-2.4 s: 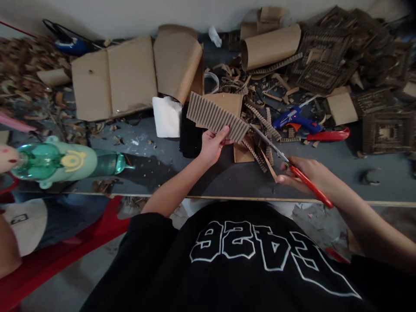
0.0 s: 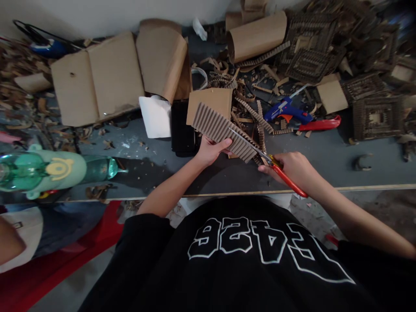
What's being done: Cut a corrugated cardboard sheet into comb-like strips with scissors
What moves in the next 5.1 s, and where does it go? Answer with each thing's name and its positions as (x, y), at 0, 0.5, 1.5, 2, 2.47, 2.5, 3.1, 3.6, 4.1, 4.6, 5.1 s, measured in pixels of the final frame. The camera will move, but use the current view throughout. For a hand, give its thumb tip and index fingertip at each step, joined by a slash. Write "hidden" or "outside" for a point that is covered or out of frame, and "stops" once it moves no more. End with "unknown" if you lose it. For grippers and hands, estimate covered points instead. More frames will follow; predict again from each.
red and yellow handled scissors: (271, 163) (271, 163) (270, 164) (263, 161) (260, 153) (259, 152) (268, 139) (279, 148) (275, 153) (271, 158) (269, 159)
corrugated cardboard sheet: (224, 133) (232, 137) (240, 149) (239, 150) (240, 148) (240, 148) (232, 127) (211, 116) (215, 118) stops
left hand: (234, 142)/(227, 138) (224, 130)/(218, 132) (235, 148)/(232, 145) (236, 147)/(233, 145) (237, 145)/(233, 143) (237, 144)/(233, 142) (243, 149)/(237, 148) (226, 128)/(220, 135) (230, 133)/(224, 138) (231, 134)/(223, 138) (233, 136)/(227, 139)
right hand: (255, 166)/(278, 172) (254, 164)/(273, 171) (249, 173)/(273, 173) (245, 164)/(268, 170) (242, 158)/(266, 167) (242, 157)/(267, 167) (246, 151)/(263, 160) (263, 162)/(273, 159) unknown

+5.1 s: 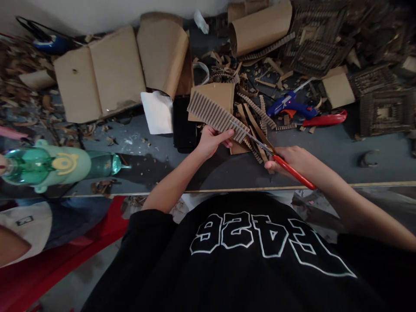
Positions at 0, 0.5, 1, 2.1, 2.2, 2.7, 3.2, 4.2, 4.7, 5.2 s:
red and yellow handled scissors: (272, 155) (270, 156) (270, 157) (277, 158) (277, 160) (279, 160) (278, 162) (276, 158) stops
corrugated cardboard sheet: (216, 115) (216, 116) (217, 120) (221, 125) (222, 126) (222, 126) (223, 127) (221, 124) (220, 124) (229, 129)
right hand: (259, 160)/(276, 165) (257, 162)/(278, 167) (257, 167)/(272, 166) (262, 173)/(278, 169) (262, 171)/(276, 169) (264, 166)/(278, 172) (265, 170)/(277, 173) (262, 163)/(279, 170) (259, 163)/(282, 170) (257, 161)/(279, 168)

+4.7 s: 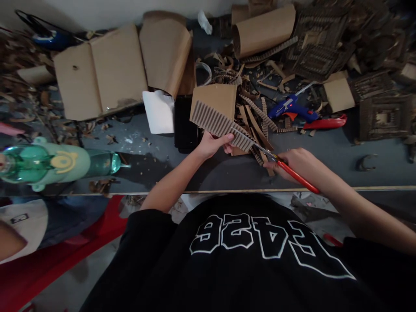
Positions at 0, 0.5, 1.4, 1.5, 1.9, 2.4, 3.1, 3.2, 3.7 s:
red and yellow handled scissors: (277, 159) (276, 161) (276, 157) (276, 157) (276, 159) (274, 162) (273, 159) (269, 159) (261, 154)
corrugated cardboard sheet: (222, 126) (230, 131) (241, 135) (241, 137) (242, 138) (241, 139) (247, 146) (245, 148) (243, 146)
left hand: (235, 137)/(230, 141) (231, 133)/(225, 133) (233, 128)/(228, 134) (234, 132)/(228, 137) (236, 133)/(230, 137) (236, 135)/(230, 138) (243, 144)/(237, 147) (246, 148)/(241, 151) (243, 144)/(240, 147)

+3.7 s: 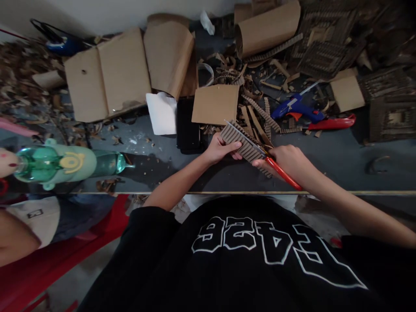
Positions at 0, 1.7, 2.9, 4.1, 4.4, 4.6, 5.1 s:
red and yellow handled scissors: (264, 155) hidden (281, 161) (278, 164) (275, 165) (274, 164) (280, 164)
corrugated cardboard sheet: (245, 147) (228, 122) (228, 125) (233, 131) (235, 137) (234, 136) (239, 136)
left hand: (245, 146)/(242, 148) (235, 127)/(231, 135) (236, 132)/(232, 137) (241, 140)/(236, 145) (244, 145)/(239, 150) (244, 145)/(238, 151) (237, 135)/(232, 141)

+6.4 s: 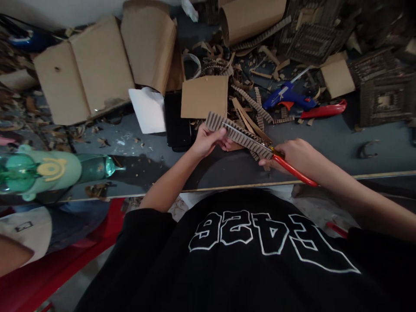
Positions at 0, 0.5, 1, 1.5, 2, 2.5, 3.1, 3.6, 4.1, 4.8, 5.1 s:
red and yellow handled scissors: (272, 153) (278, 157) (275, 156) (266, 152) (262, 147) (265, 152) (257, 149) (271, 130) (280, 150) (263, 149) (262, 147)
corrugated cardboard sheet: (239, 136) (244, 139) (243, 140) (239, 134) (236, 132) (241, 141) (239, 142) (235, 129) (222, 119) (228, 124) (228, 123)
left hand: (229, 129)/(227, 139) (229, 132)/(226, 141) (227, 130)/(221, 140) (229, 129)/(226, 140) (224, 124)/(222, 136) (232, 134)/(230, 147) (235, 134)/(231, 148) (239, 142)/(235, 145) (228, 123)/(223, 133) (232, 129)/(229, 139) (232, 128)/(229, 136)
right hand: (256, 160)/(282, 165) (262, 169)/(284, 168) (261, 172)/(276, 169) (249, 158)/(275, 164) (246, 155)/(274, 161) (247, 155)/(273, 167) (240, 153)/(266, 163) (245, 150)/(258, 152) (271, 165)/(278, 167) (250, 157)/(269, 166) (250, 156)/(271, 165)

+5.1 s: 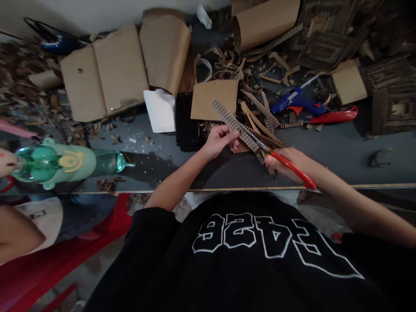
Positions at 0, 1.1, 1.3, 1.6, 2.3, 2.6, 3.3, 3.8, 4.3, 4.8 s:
red and yellow handled scissors: (269, 151) (303, 144) (311, 142) (302, 115) (290, 124) (294, 122) (280, 152) stops
corrugated cardboard sheet: (236, 126) (240, 127) (234, 146) (238, 149) (252, 125) (263, 99) (227, 99) (225, 103) (227, 102) (229, 101)
left hand: (240, 130)/(236, 139) (247, 136)/(246, 139) (248, 144)/(233, 142) (242, 152)/(244, 147) (235, 82)/(247, 116) (270, 137)/(260, 137) (249, 115)/(238, 131) (244, 118)/(235, 133) (247, 119)/(239, 133) (254, 121)/(245, 133)

